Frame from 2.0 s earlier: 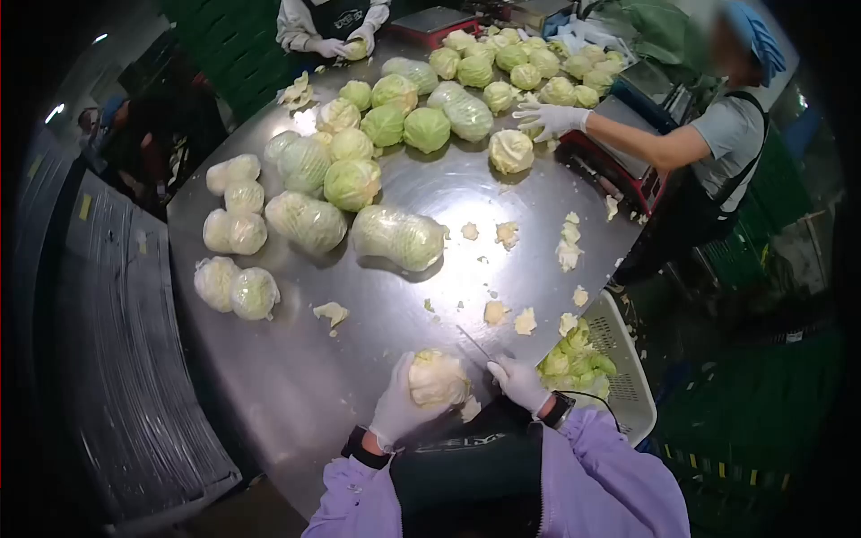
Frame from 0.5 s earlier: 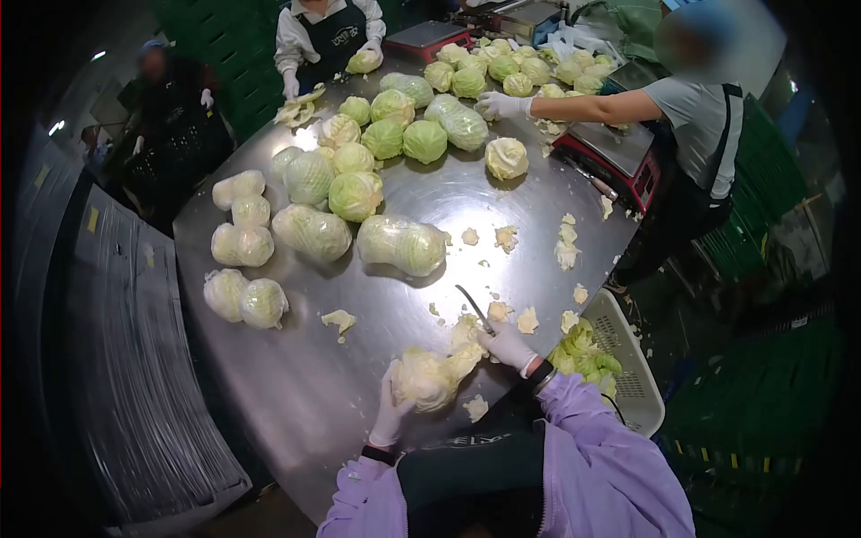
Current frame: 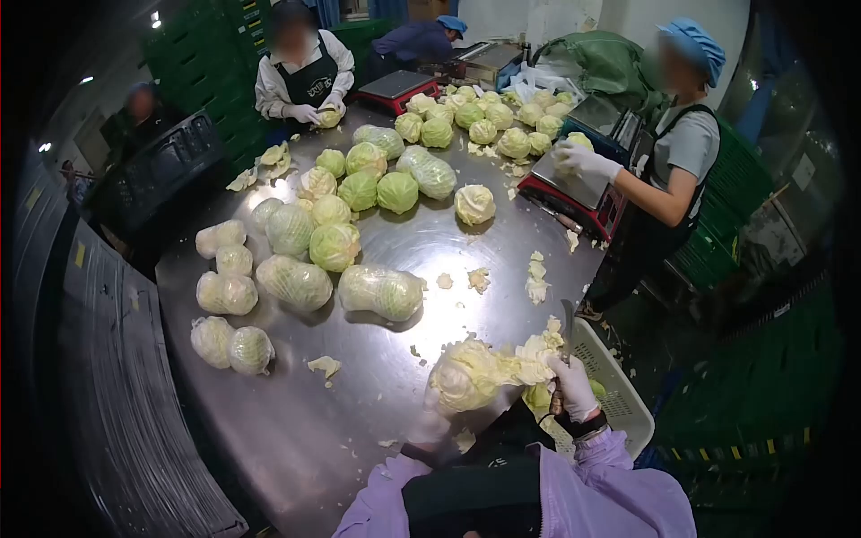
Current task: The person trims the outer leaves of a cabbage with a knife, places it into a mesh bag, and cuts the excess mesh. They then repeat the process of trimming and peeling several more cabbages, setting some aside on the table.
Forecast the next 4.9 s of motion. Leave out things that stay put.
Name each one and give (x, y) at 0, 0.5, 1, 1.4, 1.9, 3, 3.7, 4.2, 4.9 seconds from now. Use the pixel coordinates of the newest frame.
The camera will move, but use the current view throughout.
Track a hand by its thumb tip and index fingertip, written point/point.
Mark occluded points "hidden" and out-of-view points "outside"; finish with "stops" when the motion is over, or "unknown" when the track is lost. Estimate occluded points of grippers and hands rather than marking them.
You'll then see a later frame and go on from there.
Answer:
curved knife: (566, 336) (615, 359) (488, 326) (470, 333) (470, 333) (498, 349) (494, 360) (508, 378) (506, 272)
large pale cabbage: (464, 377) (424, 357) (430, 367) (410, 359) (405, 364) (421, 381) (444, 411) (472, 380) (495, 221)
bunch of pale cabbage leaves: (535, 358) (589, 379) hidden hidden hidden hidden hidden hidden hidden
left hand: (438, 385)/(460, 354) (455, 379)/(435, 347) (464, 384)/(439, 350) (412, 379)/(387, 344) (414, 387)/(367, 355) (406, 385)/(414, 356) (391, 386)/(437, 373) (445, 369)/(454, 353) (251, 415)/(252, 407)
right hand: (550, 357)/(545, 362) (601, 381)/(597, 383) (473, 345)/(465, 332) (454, 373)/(458, 339) (446, 356)/(444, 341) (480, 371)/(476, 367) (481, 386)/(478, 372) (508, 391)/(487, 384) (520, 237)/(506, 241)

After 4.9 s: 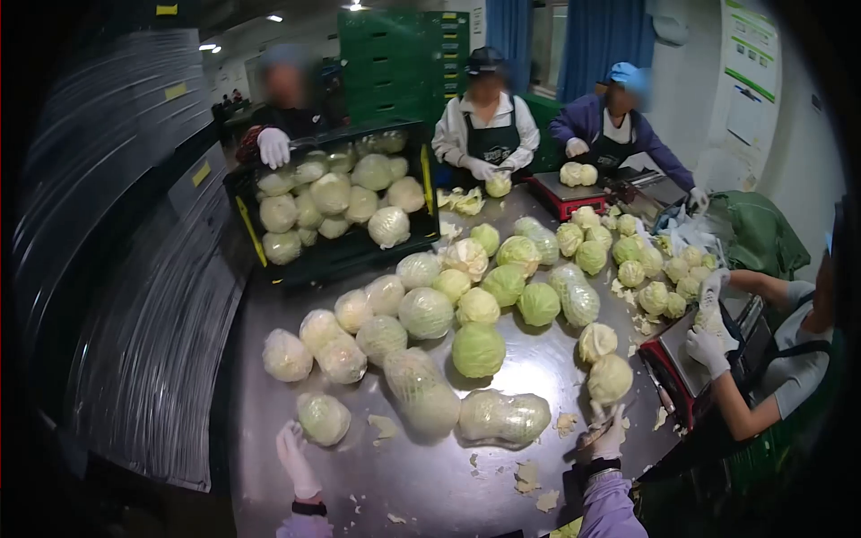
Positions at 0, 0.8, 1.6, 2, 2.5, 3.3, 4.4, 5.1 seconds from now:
curved knife: (593, 430) (527, 527) (538, 421) (511, 414) (515, 410) (513, 414) stops
large pale cabbage: (609, 379) (658, 392) stops
left hand: (289, 432)/(295, 424) (257, 415)/(254, 411) (290, 417)/(266, 406) (273, 417)/(250, 409) (276, 418)/(253, 409) (277, 419)/(255, 410) (267, 417)/(247, 405) (269, 411)/(251, 397)
right hand: (624, 405)/(608, 401) outside/(503, 533) (529, 450)/(539, 447) (508, 423)/(514, 414) (507, 426)/(517, 416) (507, 427)/(516, 417) (506, 431)/(514, 409) (505, 432)/(514, 418)

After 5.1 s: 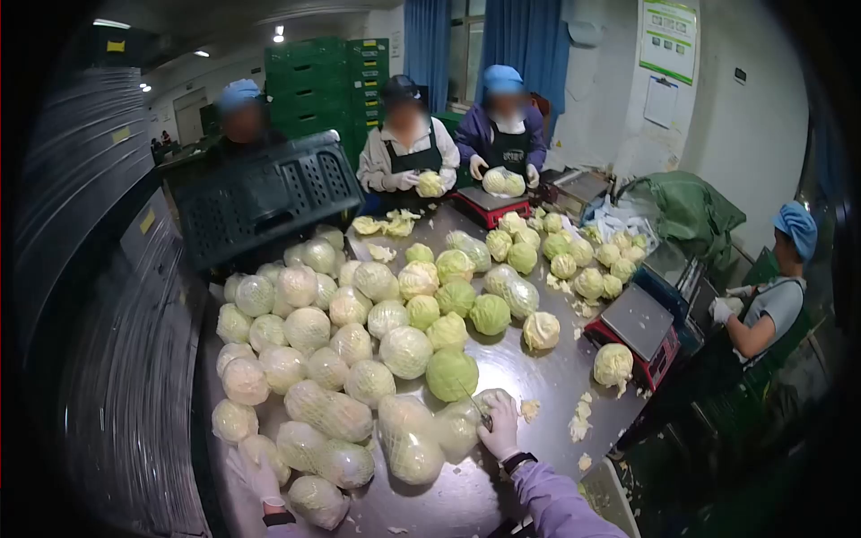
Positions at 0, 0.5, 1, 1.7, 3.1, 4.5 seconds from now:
curved knife: (484, 414) (512, 430) (506, 475) (514, 452) (540, 428) (546, 443)
small pale green cabbage: (455, 432) (455, 432) (469, 422) (486, 483) (502, 488) (494, 474)
cabbage in white mesh and plastic wrap: (490, 409) (490, 409) (496, 411) (515, 466) (528, 469) (520, 470)
left hand: (258, 454)/(238, 444) (472, 433)/(444, 404) (480, 430)/(455, 403) (510, 486)/(503, 458) (520, 465)/(510, 457) (506, 461)/(506, 458)
right hand: (480, 426)/(484, 412) (512, 451)/(515, 446) (514, 490)/(517, 482) (511, 474)/(526, 454) (540, 445)/(543, 441) (544, 464)/(551, 460)

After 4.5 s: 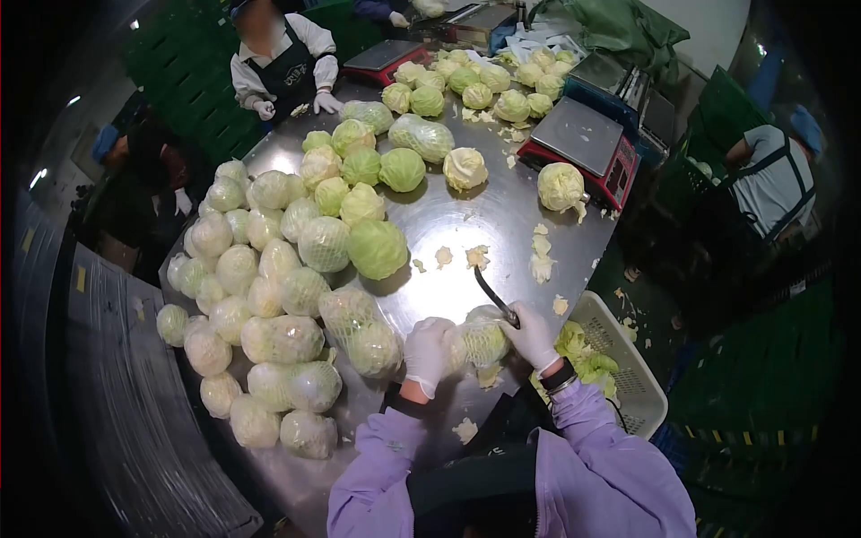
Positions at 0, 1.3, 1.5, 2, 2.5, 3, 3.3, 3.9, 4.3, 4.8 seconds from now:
curved knife: (496, 299) (498, 354) (484, 326) (512, 296) (528, 313) (476, 334) (478, 340) (498, 340) (505, 332) (536, 307)
small pale green cabbage: (448, 350) (460, 404) (455, 394) (446, 340) (442, 359) (440, 351) (445, 351) (440, 353) (435, 350) (413, 345)
cabbage in white mesh and plastic wrap: (486, 335) (474, 367) (443, 367) (441, 304) (463, 310) (440, 306) (439, 306) (435, 305) (432, 302) (440, 313)
left hand: (453, 333)/(453, 329) (422, 380)/(435, 379) (397, 373)/(410, 360) (419, 314)/(429, 316) (403, 361)/(413, 359) (464, 368)/(416, 341) (469, 367)/(421, 341) (431, 365)/(433, 349) (423, 361)/(430, 344) (390, 355)/(415, 337)
right hand: (502, 324)/(509, 318) (480, 373)/(488, 351) (467, 352)/(469, 338) (489, 312)/(489, 304) (518, 331)/(524, 331) (459, 351)/(467, 343) (461, 364)/(472, 354) (480, 353)/(487, 354) (487, 346)/(493, 347) (530, 323)/(532, 323)

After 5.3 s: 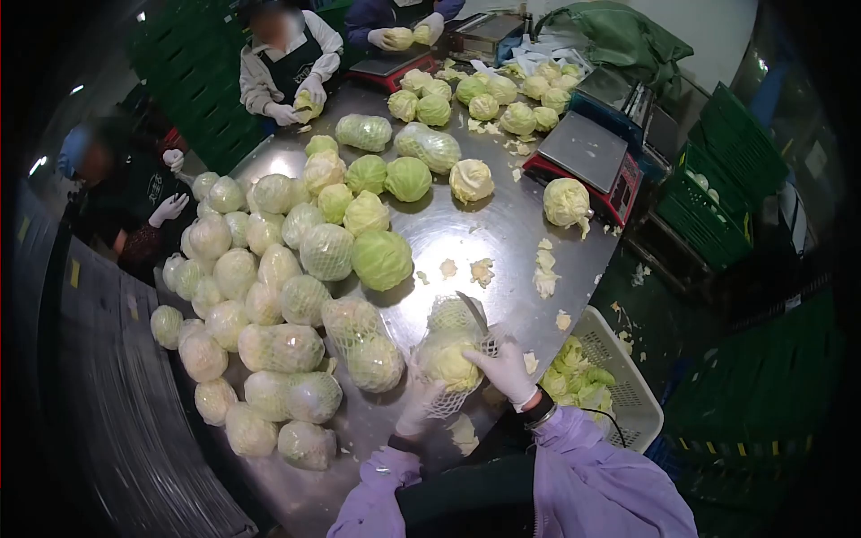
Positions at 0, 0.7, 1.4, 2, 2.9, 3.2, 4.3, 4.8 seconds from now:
curved knife: (480, 327) (491, 352) (532, 328) (484, 351) (481, 367) (480, 372) (511, 363) (487, 366)
small pale green cabbage: (451, 363) (455, 356) (433, 359) (451, 371) (475, 383) (474, 380) (487, 370) (467, 357)
cabbage in white mesh and plastic wrap: (456, 320) (450, 313) (440, 316) (448, 319) (496, 333) (493, 334) (499, 339) (484, 341)
left hand: (444, 380)/(435, 346) (431, 359)/(452, 343) (404, 357)/(434, 339) (426, 358)/(444, 346) (471, 397)/(460, 368) (452, 390)/(453, 372) (438, 350)/(453, 367) (441, 356)/(453, 374)
right hand: (471, 350)/(480, 331) (464, 380)/(485, 361) (510, 353)/(519, 339) (478, 355)/(486, 348) (488, 385)/(498, 368) (482, 392)/(491, 367) (495, 377)/(497, 354) (493, 364)/(471, 356)

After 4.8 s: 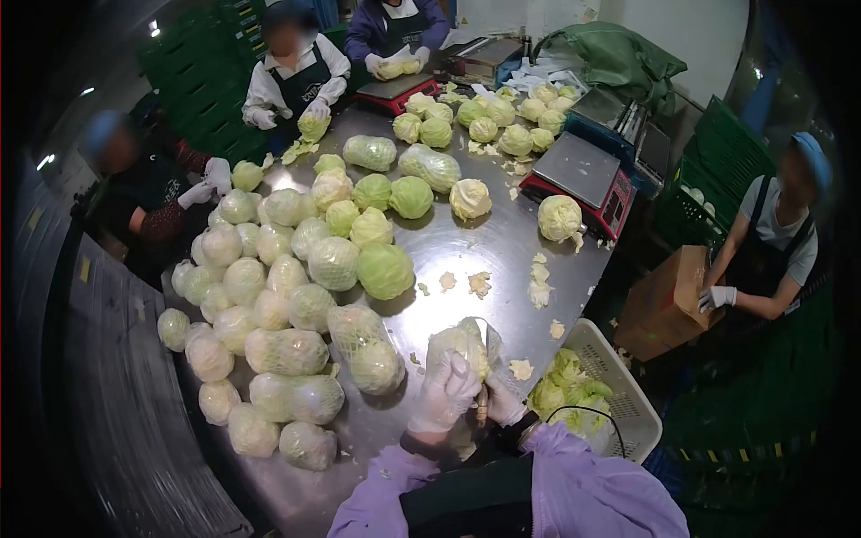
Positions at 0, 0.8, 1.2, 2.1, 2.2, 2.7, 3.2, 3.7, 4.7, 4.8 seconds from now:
curved knife: (483, 370) (518, 369) (525, 375) (567, 395) (572, 394) (581, 395) (481, 391) (496, 411) (470, 388) (470, 378)
small pale green cabbage: (463, 358) (490, 368) (495, 378) (556, 369) (565, 362) (573, 370) (458, 402) (462, 401) (462, 409) (467, 408)
cabbage in white mesh and plastic wrap: (478, 339) (478, 344) (484, 349) (430, 323) (430, 305) stops
left hand: (438, 353)/(449, 368) (476, 399)/(462, 382) (462, 389)/(458, 375) (396, 365)/(372, 344) (401, 401)/(374, 376) (553, 429)/(552, 399) (482, 433)/(438, 380) (482, 419)/(444, 383) (477, 430)/(445, 390) (479, 431)/(449, 390)
right hand: (488, 367)/(467, 361) (502, 379)/(501, 364) (500, 395)/(510, 365) (590, 367)/(561, 359) (598, 362)/(570, 353) (611, 371)/(579, 354) (476, 422)/(479, 385) (499, 425)/(496, 416) (481, 400)/(480, 388) (485, 392)/(484, 383)

